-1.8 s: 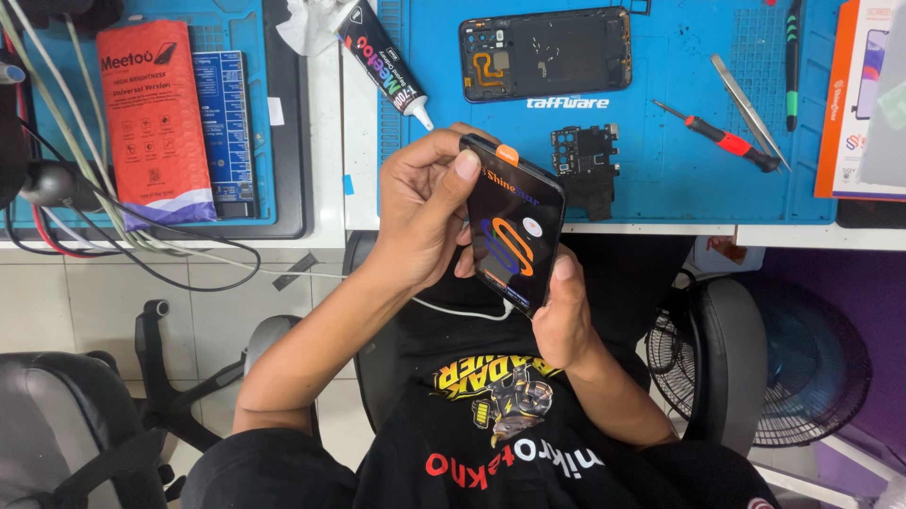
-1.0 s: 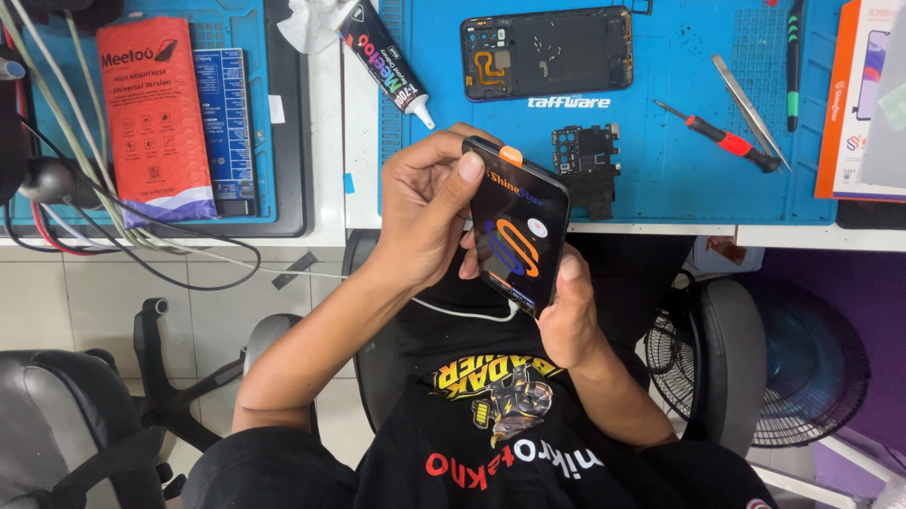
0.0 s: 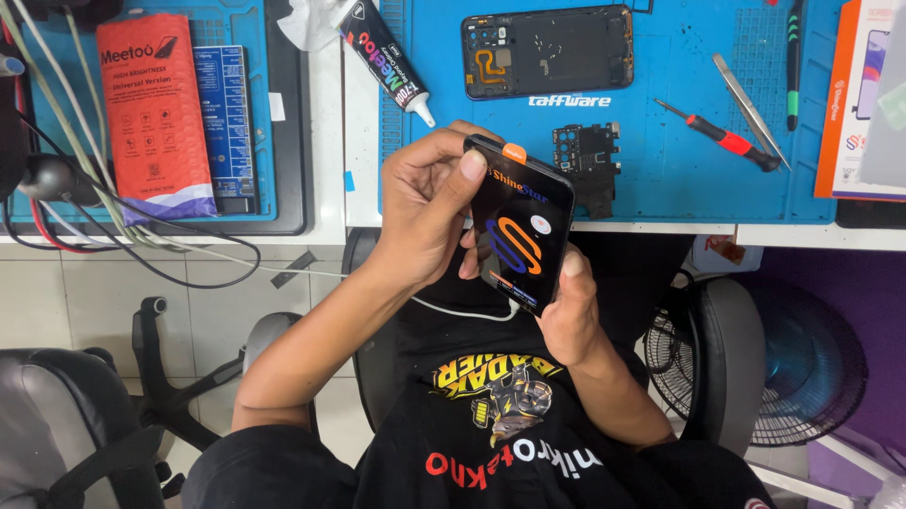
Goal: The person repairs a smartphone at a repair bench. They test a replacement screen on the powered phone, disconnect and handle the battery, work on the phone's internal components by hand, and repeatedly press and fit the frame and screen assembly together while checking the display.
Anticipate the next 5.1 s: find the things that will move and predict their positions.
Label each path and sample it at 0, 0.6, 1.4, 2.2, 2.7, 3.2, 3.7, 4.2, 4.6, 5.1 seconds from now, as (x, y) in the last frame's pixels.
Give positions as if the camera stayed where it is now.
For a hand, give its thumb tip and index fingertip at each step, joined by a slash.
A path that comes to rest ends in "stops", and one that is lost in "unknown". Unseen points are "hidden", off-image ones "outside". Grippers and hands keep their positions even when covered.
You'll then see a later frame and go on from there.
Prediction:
smartphone with open back and white cable attached: (521, 226) (518, 224) (519, 224) (520, 225) (520, 226) (524, 228) (570, 193) (584, 168) (509, 171) (489, 152)
left hand: (473, 157)/(498, 168) (469, 153)/(494, 164) (471, 154)/(495, 166) (474, 155)/(497, 164) (473, 156)/(496, 165) (478, 149)/(501, 165) (486, 162)/(462, 110) (565, 258)/(516, 154) (506, 208)/(495, 119) (428, 106)/(532, 91)
right hand: (574, 247)/(486, 229) (575, 245)/(484, 226) (579, 241)/(485, 225) (582, 245)/(488, 227) (585, 243)/(488, 228) (579, 249)/(515, 229) (630, 206)/(526, 167) (637, 195)/(555, 146) (518, 225)/(529, 124) (597, 168)/(596, 112)

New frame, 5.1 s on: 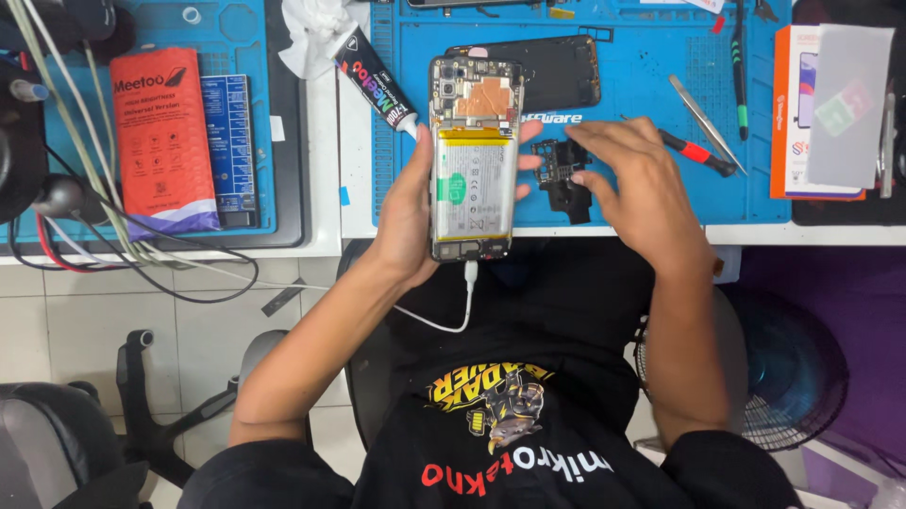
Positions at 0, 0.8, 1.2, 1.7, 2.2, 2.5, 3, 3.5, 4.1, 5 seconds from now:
smartphone with open back and white cable attached: (474, 160) (509, 188) (507, 192) (512, 195) (527, 222) (534, 240) (546, 255) (545, 262) (539, 268) (536, 266)
black plastic motherboard cover: (563, 177) (550, 186) (516, 157) (518, 162) (540, 196) (549, 217) (558, 241) (554, 251) (548, 243) (542, 244)
left hand: (418, 119)/(510, 106) (481, 175)/(505, 132) (481, 177)/(520, 143) (481, 175)/(520, 150) (497, 210)/(537, 184) (501, 225)/(544, 231) (496, 244)/(545, 245) (494, 250)/(538, 260) (485, 228)/(547, 230) (477, 246)/(535, 236)
right hand: (573, 175)/(569, 125) (581, 175)/(567, 130) (537, 155)/(535, 102) (526, 190)/(533, 119) (567, 238)/(563, 163) (587, 263)/(579, 197) (590, 263)/(588, 250) (596, 271)/(605, 259) (586, 284)/(600, 261) (583, 271)/(598, 247)

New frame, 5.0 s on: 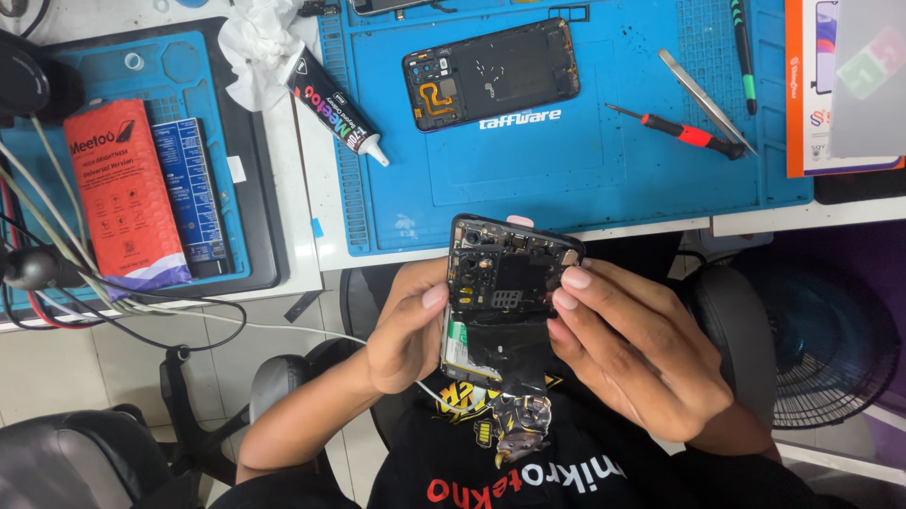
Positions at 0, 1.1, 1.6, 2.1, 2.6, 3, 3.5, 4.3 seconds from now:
smartphone with open back and white cable attached: (507, 304) (510, 298) (493, 317) (497, 323) (496, 323) (495, 323) (493, 315) (488, 298)
black plastic motherboard cover: (511, 280) (532, 300) (653, 272) (655, 294) (644, 307) (629, 320) (605, 324) (516, 317)
left hand: (440, 288)/(509, 262) (492, 346)/(521, 263) (493, 329)/(519, 265) (498, 336)/(536, 288) (502, 339)/(526, 298) (501, 338)/(514, 284) (498, 334)/(520, 292) (448, 334)/(496, 284)
right hand: (558, 306)/(567, 286) (499, 336)/(566, 267) (667, 296)/(640, 267) (675, 316)/(631, 306) (657, 325)/(657, 296) (619, 331)/(637, 315) (602, 346)/(654, 350) (490, 326)/(532, 293)

